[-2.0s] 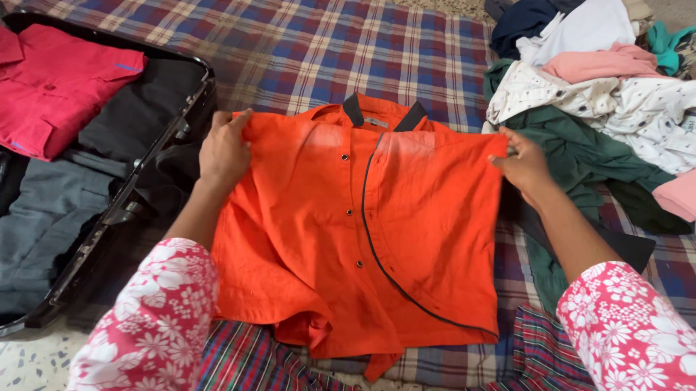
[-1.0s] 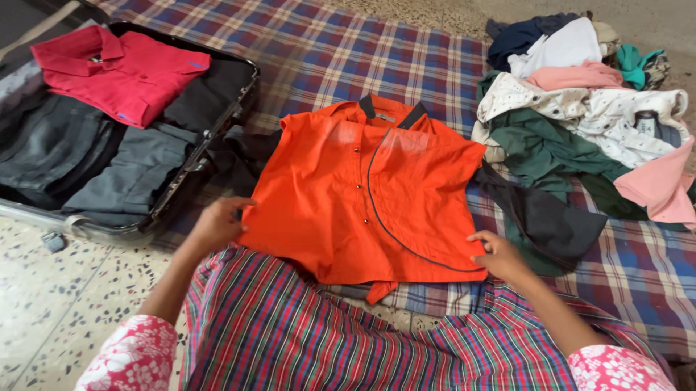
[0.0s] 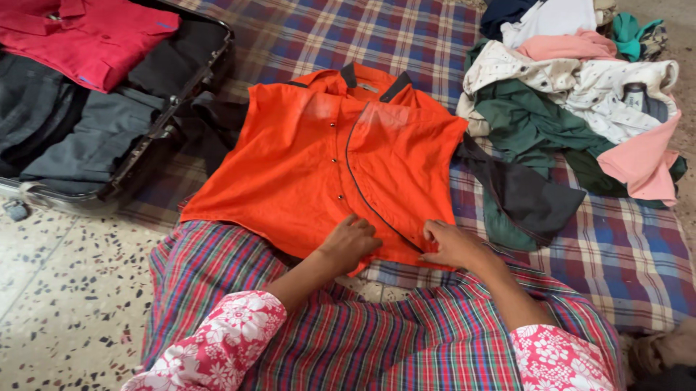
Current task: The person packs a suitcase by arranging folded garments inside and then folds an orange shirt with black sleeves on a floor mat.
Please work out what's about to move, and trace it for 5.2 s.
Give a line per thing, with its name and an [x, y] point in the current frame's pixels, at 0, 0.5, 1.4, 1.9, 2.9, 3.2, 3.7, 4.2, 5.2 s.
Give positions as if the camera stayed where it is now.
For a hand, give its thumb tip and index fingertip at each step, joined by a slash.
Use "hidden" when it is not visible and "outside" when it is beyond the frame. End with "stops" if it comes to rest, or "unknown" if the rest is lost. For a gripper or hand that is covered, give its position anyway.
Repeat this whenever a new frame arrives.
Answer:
left hand: [357, 253]/[373, 247] [377, 245]/[382, 235] [417, 261]/[417, 256] [426, 262]/[423, 255] [226, 204]/[227, 183] [228, 179]/[234, 153] [262, 173]/[259, 151] [276, 196]/[262, 149] [291, 210]/[268, 203]
right hand: [420, 259]/[430, 239] [423, 260]/[433, 239] [434, 242]/[437, 237] [433, 248]/[435, 246] [423, 254]/[433, 246] [387, 202]/[392, 199] [340, 149]/[340, 135] [326, 178]/[330, 152] [386, 265]/[397, 240]

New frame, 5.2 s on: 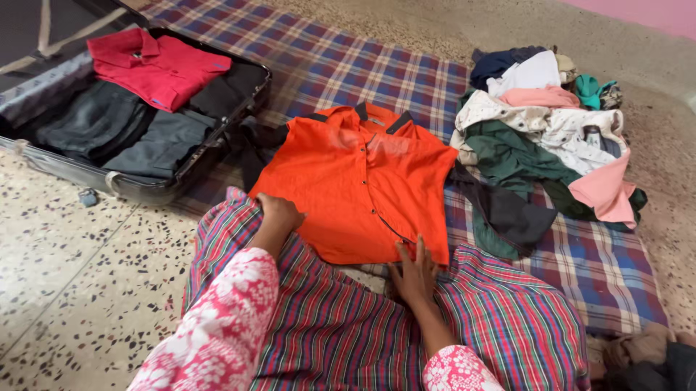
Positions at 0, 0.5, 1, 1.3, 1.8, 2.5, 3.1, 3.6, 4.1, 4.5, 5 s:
orange shirt with black sleeves: [361, 185] [360, 193] [363, 193] [360, 190] [360, 182] [361, 181] [360, 187] [358, 184] [353, 180] [367, 187] [365, 166]
left hand: [307, 213]/[288, 208] [297, 208]/[290, 202] [331, 207]/[326, 206] [384, 230]/[383, 231] [389, 212]/[398, 215] [389, 199]/[395, 204] [364, 175]/[365, 174] [343, 160]/[345, 159] [296, 112]/[299, 114] [321, 129]/[313, 136] [327, 80]/[316, 67]
right hand: [389, 265]/[399, 243] [410, 278]/[412, 257] [415, 293]/[412, 270] [421, 286]/[422, 259] [415, 278]/[415, 257] [405, 294]/[407, 253] [403, 298]/[404, 259] [419, 274]/[406, 259] [449, 163]/[444, 162] [442, 165]/[446, 160] [464, 114]/[472, 113]

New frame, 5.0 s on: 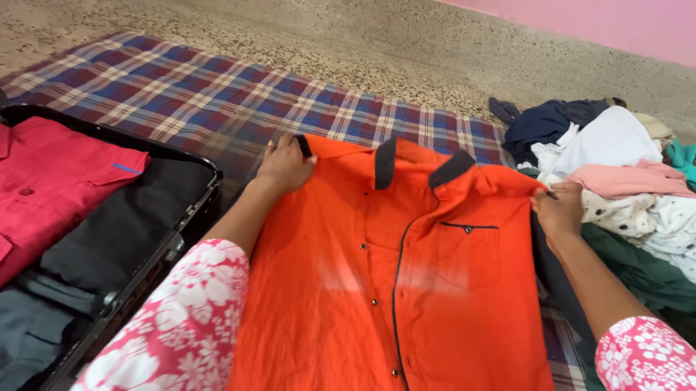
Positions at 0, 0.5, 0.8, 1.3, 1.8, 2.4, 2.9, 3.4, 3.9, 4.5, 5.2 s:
orange shirt with black sleeves: [386, 291] [389, 295] [377, 302] [379, 304] [382, 313] [384, 330] [397, 345] [390, 345] [382, 324] [399, 320] [406, 385]
left hand: [314, 158]/[294, 138] [344, 256]/[347, 231] [371, 268]/[351, 256] [384, 262]/[379, 266] [377, 306]/[375, 286] outside/[184, 353] outside/[167, 388] outside outside [249, 340]/[237, 321] outside
right hand: [535, 193]/[545, 190] [435, 282]/[436, 251] [412, 301]/[418, 270] [414, 301]/[419, 271] [420, 309]/[424, 281] outside outside outside outside outside outside

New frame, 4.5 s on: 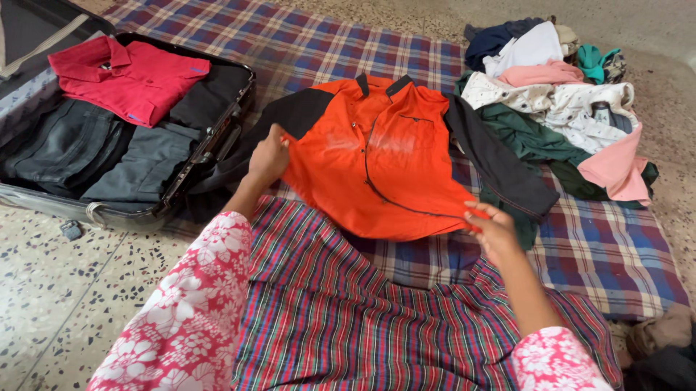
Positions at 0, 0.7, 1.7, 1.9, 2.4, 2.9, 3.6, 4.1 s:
orange shirt with black sleeves: [370, 161] [372, 192] [366, 215] [366, 215] [376, 197] [379, 187] [376, 192] [376, 186]
left hand: [288, 144]/[281, 137] [274, 234]/[269, 216] [318, 201]/[320, 186] [347, 171]/[344, 155] [322, 138]/[315, 125] [317, 125]/[307, 113] [339, 134]/[336, 122] [340, 138]/[337, 122]
right hand: [468, 216]/[467, 204] [491, 281]/[486, 268] [478, 211]/[473, 210] [467, 183]/[467, 178] [470, 148]/[485, 132] [439, 151]/[444, 136] [490, 144]/[503, 127] [400, 113]/[398, 106]

